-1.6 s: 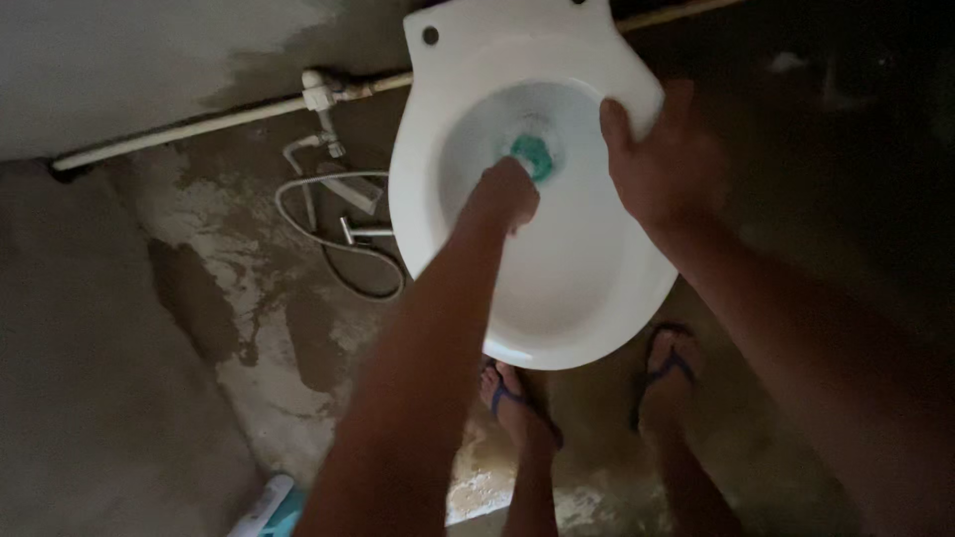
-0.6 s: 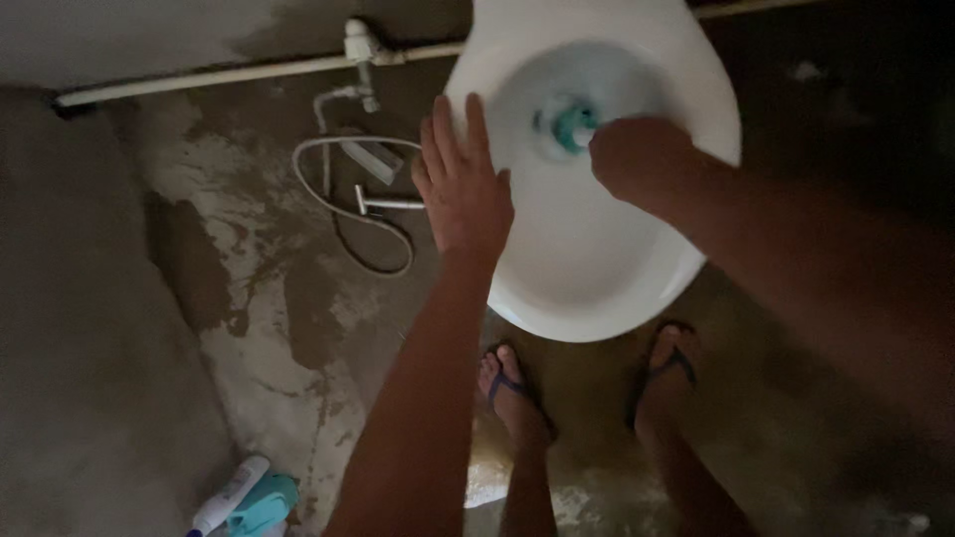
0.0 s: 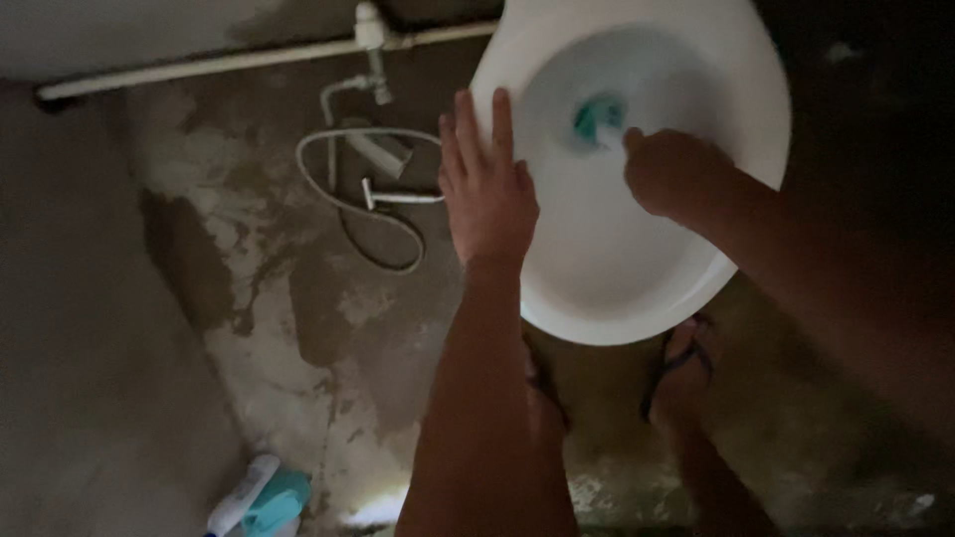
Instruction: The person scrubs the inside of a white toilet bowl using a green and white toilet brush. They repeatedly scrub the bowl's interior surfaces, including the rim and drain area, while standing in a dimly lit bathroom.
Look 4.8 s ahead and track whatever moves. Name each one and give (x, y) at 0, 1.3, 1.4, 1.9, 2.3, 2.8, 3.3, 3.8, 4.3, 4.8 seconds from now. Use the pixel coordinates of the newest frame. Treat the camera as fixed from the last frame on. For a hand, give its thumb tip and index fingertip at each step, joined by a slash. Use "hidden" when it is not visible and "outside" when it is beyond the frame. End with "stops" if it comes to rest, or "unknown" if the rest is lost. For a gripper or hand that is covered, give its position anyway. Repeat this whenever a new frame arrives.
green and white toilet brush: (642, 157) (634, 159) (633, 149) (635, 152) (632, 163) (632, 160) (634, 167) (642, 164) (648, 158) (668, 152)
right hand: (654, 184)/(649, 146) (629, 178)/(635, 179) (627, 171)/(629, 176) (625, 181)/(629, 159) (606, 167)/(613, 176) (613, 178)/(624, 167) (605, 174)/(619, 148) (621, 171)/(627, 173) (621, 168)/(625, 163) (667, 164)/(638, 138)

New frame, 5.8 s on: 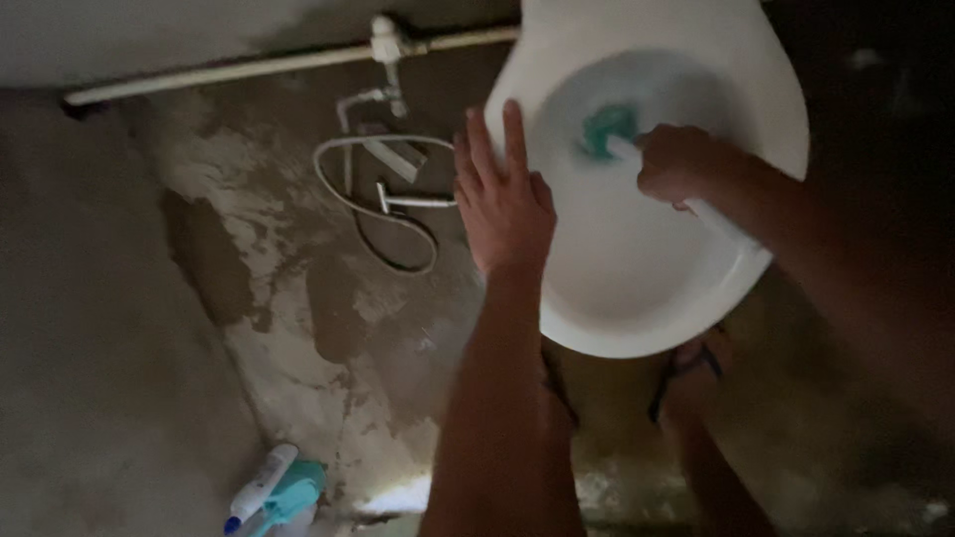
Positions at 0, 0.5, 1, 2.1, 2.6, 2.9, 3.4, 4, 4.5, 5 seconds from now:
green and white toilet brush: (666, 178) (647, 151) (634, 132) (695, 93) (683, 69) (636, 55) (661, 81) (635, 132) (658, 150) (649, 99)
left hand: (531, 178)/(509, 109) (526, 177)/(505, 108) (517, 170)/(498, 99) (524, 162)/(500, 89) (536, 160)/(506, 77) (535, 173)/(496, 88) (531, 170)/(503, 91) stops
right hand: (662, 186)/(646, 149) (644, 173)/(653, 165) (645, 147)/(643, 139) (644, 179)/(640, 137) (649, 60)/(648, 69) (606, 57)/(616, 88) (629, 67)/(640, 90) (631, 87)/(642, 91) (681, 87)/(666, 139) (658, 32)/(662, 70)

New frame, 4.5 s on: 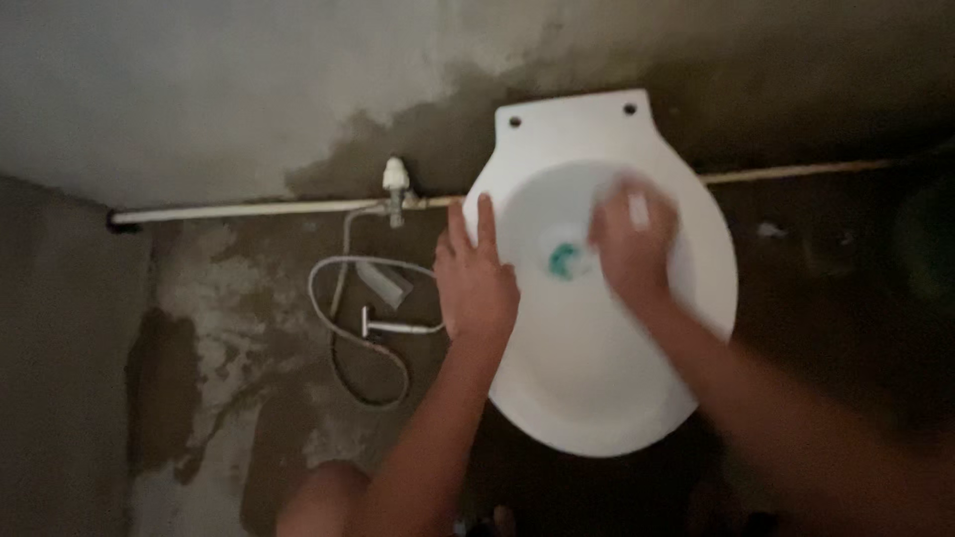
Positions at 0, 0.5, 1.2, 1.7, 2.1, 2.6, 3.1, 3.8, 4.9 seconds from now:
green and white toilet brush: (598, 239) (592, 211) (592, 271) (595, 247) (601, 200) (587, 202) (587, 222) (584, 190) (562, 208)
left hand: (503, 272)/(475, 198) (501, 265)/(477, 194) (500, 263)/(473, 190) (503, 261)/(472, 188) (499, 262)/(473, 189) (498, 258)/(474, 181) (499, 260)/(469, 185) (494, 247)/(470, 172) (560, 150)/(544, 126)
right hand: (608, 190)/(603, 230) (592, 164)/(598, 190) (595, 257)/(598, 286) (599, 226)/(600, 254) (623, 124)/(626, 151) (604, 125)/(615, 152) (579, 178)/(589, 197) (589, 100)/(607, 129) (635, 89)/(599, 114)

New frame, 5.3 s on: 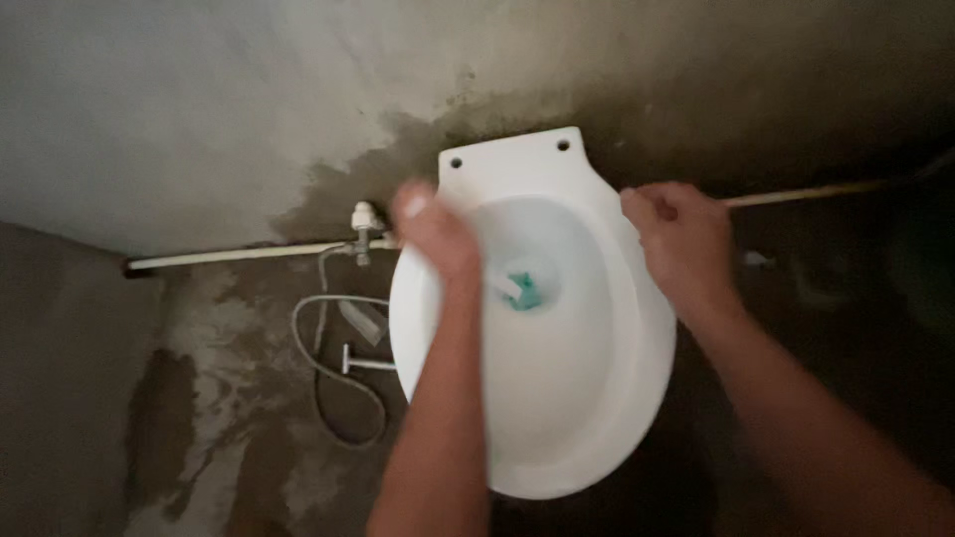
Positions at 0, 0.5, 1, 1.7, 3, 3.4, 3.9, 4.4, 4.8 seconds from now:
green and white toilet brush: (475, 257) (531, 229) (464, 270) (500, 243) (485, 255) (497, 276) (538, 235) (531, 237) (470, 305)
left hand: (414, 180)/(422, 178) (534, 149)/(536, 168) (423, 203)/(433, 226) (516, 166)/(521, 173) (474, 191)/(478, 220) (471, 231)/(482, 262) (568, 154)/(562, 182) (553, 167)/(542, 200) (412, 280)/(419, 309)
right hand: (631, 184)/(634, 193) (630, 185)/(633, 207) (630, 184)/(633, 210) (594, 191)/(602, 212) (619, 185)/(623, 205) (620, 183)/(625, 203) (617, 176)/(621, 201) (613, 174)/(619, 196) (644, 160)/(637, 180)

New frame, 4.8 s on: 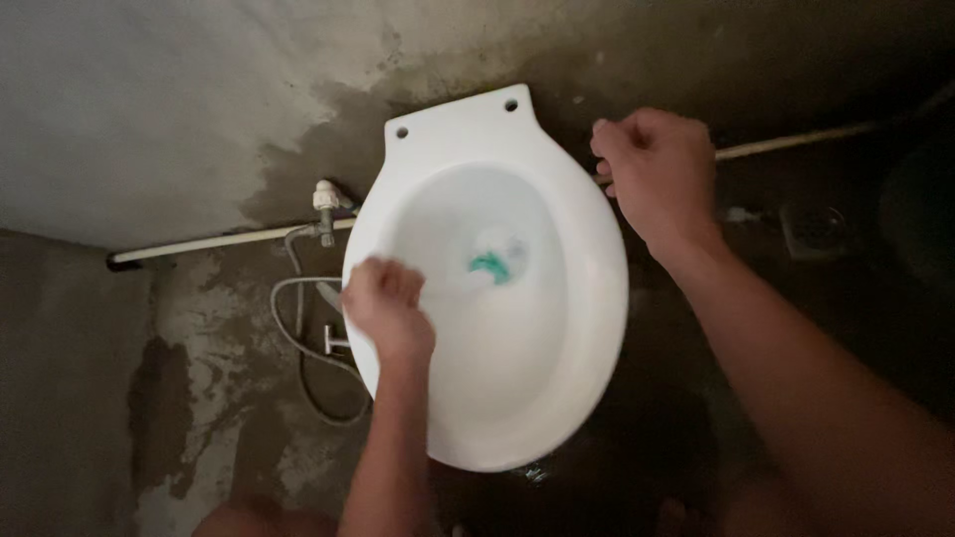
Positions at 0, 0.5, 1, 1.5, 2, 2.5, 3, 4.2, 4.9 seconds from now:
green and white toilet brush: (436, 283) (490, 225) (499, 205) (444, 290) (467, 219) (507, 202) (447, 266) (448, 211) (467, 218)
left hand: (375, 261)/(384, 289) (505, 162)/(511, 179) (518, 127)/(521, 160) (394, 271)/(405, 296) (455, 139)/(459, 170) (517, 122)/(518, 157) (378, 234)/(384, 261) (408, 117)/(417, 140) (453, 142)/(463, 168)
right hand: (598, 122)/(594, 145) (579, 131)/(582, 160) (571, 126)/(576, 157) (592, 128)/(593, 145) (576, 127)/(584, 156) (586, 124)/(595, 148) (594, 134)/(599, 163) (576, 136)/(582, 165) (575, 133)/(581, 162)

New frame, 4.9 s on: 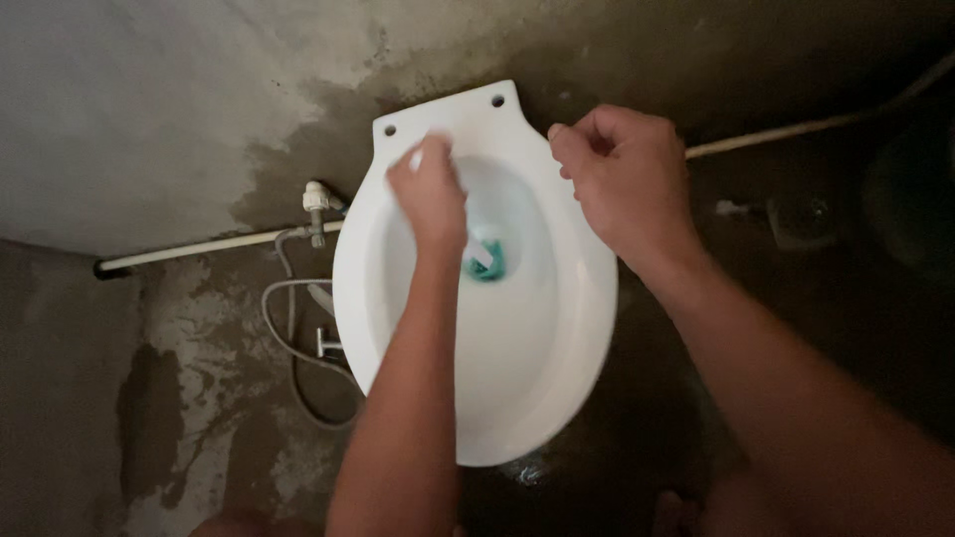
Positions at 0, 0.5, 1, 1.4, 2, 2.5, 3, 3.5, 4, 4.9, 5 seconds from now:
green and white toilet brush: (455, 219) (466, 197) (427, 248) (486, 237) (526, 210) (509, 298) (490, 230) (518, 254) (530, 234) (557, 278) (561, 250)
left hand: (439, 144)/(449, 170) (445, 112)/(452, 142) (363, 196)/(381, 227) (495, 206)/(490, 239) (557, 156)/(555, 169) (574, 314)/(562, 310) (429, 189)/(471, 206) (419, 229)/(362, 188) (429, 243)/(366, 186) (421, 239)/(359, 189) (422, 241)/(361, 190)
right hand: (556, 132)/(564, 160) (549, 127)/(558, 151) (562, 137)/(567, 159) (557, 141)/(569, 167) (564, 133)/(570, 154) (516, 238)/(539, 241) (467, 162)/(484, 167) (561, 157)/(560, 163) (572, 234)/(578, 229) (534, 300)/(545, 276) (544, 283)/(548, 256)

